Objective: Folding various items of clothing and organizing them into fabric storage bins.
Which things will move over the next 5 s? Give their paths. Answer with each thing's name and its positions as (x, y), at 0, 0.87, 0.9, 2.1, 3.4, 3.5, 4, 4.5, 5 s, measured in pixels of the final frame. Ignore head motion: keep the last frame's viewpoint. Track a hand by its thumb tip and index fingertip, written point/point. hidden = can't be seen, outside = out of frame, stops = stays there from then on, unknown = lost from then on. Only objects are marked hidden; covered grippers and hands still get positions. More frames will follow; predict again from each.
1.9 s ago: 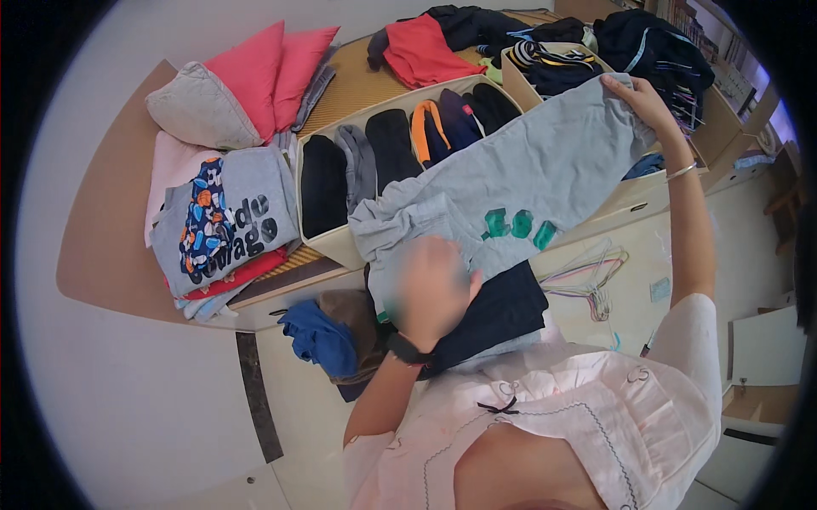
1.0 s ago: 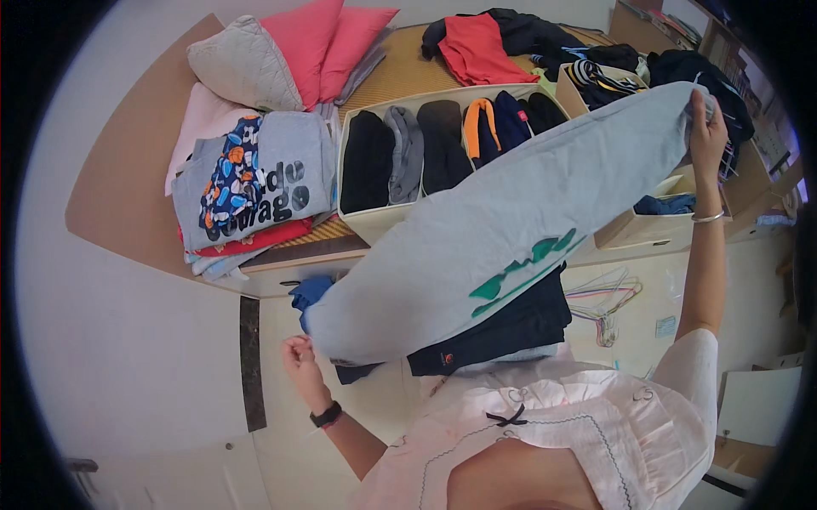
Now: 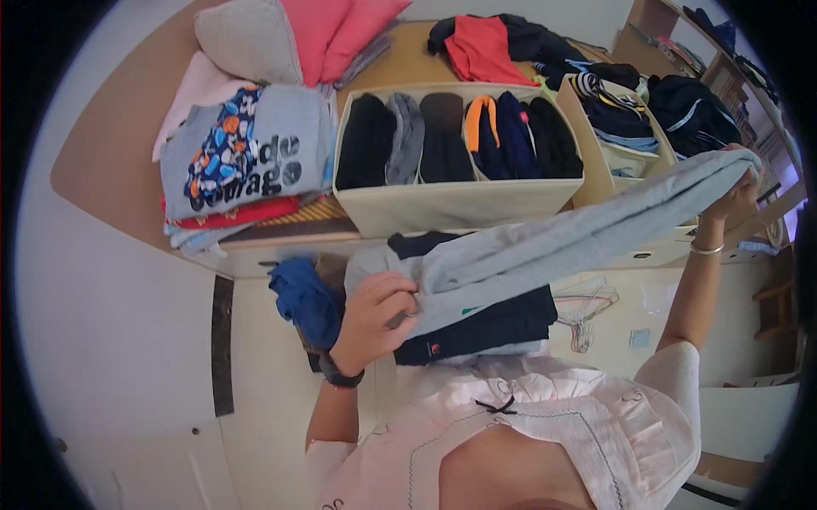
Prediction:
gray sweatpants with green print: (523, 255) (520, 190) (500, 176) (500, 129) (503, 213) (506, 221) (499, 217) (496, 219) (492, 227)
left hand: (410, 314)/(402, 306) (380, 294)/(375, 266) (355, 285)/(344, 258) (161, 216)/(150, 191) (571, 165)/(601, 177) (566, 173)/(595, 182) (538, 185)/(567, 186) (459, 197)/(494, 194) (498, 252)/(462, 203)
right hand: (751, 170)/(737, 147) (730, 54)/(720, 40) (723, 40)/(712, 29) (700, 50)/(684, 40) (570, 176)/(562, 126) (546, 203)/(533, 157) (592, 189)/(583, 189) (588, 193)/(579, 190) (589, 195)/(583, 186)

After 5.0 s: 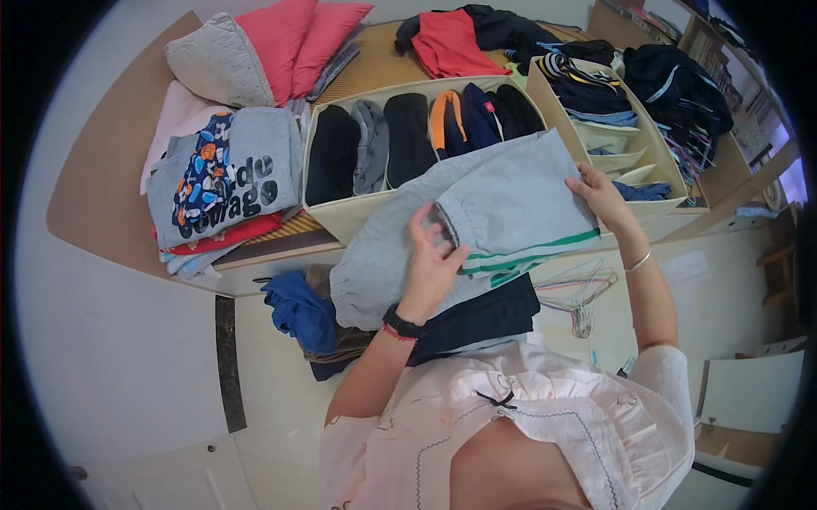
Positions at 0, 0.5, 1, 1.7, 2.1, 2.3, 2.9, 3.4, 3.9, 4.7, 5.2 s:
gray sweatpants with green print: (466, 223) (471, 222) (383, 272) (361, 284) (440, 279) (430, 270) (434, 276) (412, 283) (461, 284) (442, 291) (436, 282)
left hand: (470, 248)/(431, 204) (522, 289)/(457, 224) (429, 319)/(436, 297) (376, 376)/(379, 334) (460, 385)/(477, 362) (358, 354)/(390, 357) (362, 221)/(361, 225) (305, 220)/(305, 228) (374, 233)/(363, 222) (362, 286)/(360, 271) (306, 280)/(309, 275)
right hand: (565, 179)/(560, 171) (538, 149)/(511, 123) (421, 200)/(429, 209) (361, 190)/(350, 205) (496, 173)/(477, 189) (500, 186)/(482, 199) (498, 264)/(514, 212) (458, 313)/(460, 223) (515, 272)/(527, 223) (517, 281)/(509, 248) (633, 163)/(617, 150)

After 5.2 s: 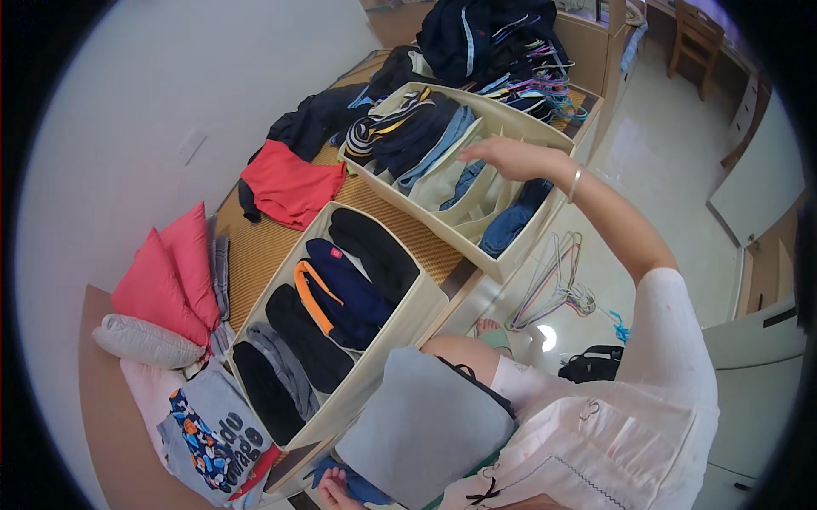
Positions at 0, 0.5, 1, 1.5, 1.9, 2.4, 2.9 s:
light blue denim shorts: (437, 149) (437, 149) (433, 158) (429, 160) (435, 156) (443, 159) (412, 125)
left hand: (329, 487)/(329, 477) (323, 471)/(326, 466) (328, 472)/(332, 467) stops
right hand: (495, 162)/(471, 164) (474, 154)/(461, 148) (464, 169)/(450, 164) (454, 167)/(435, 148) (446, 177)/(422, 172) (456, 172)/(433, 169) (439, 113)/(430, 94)

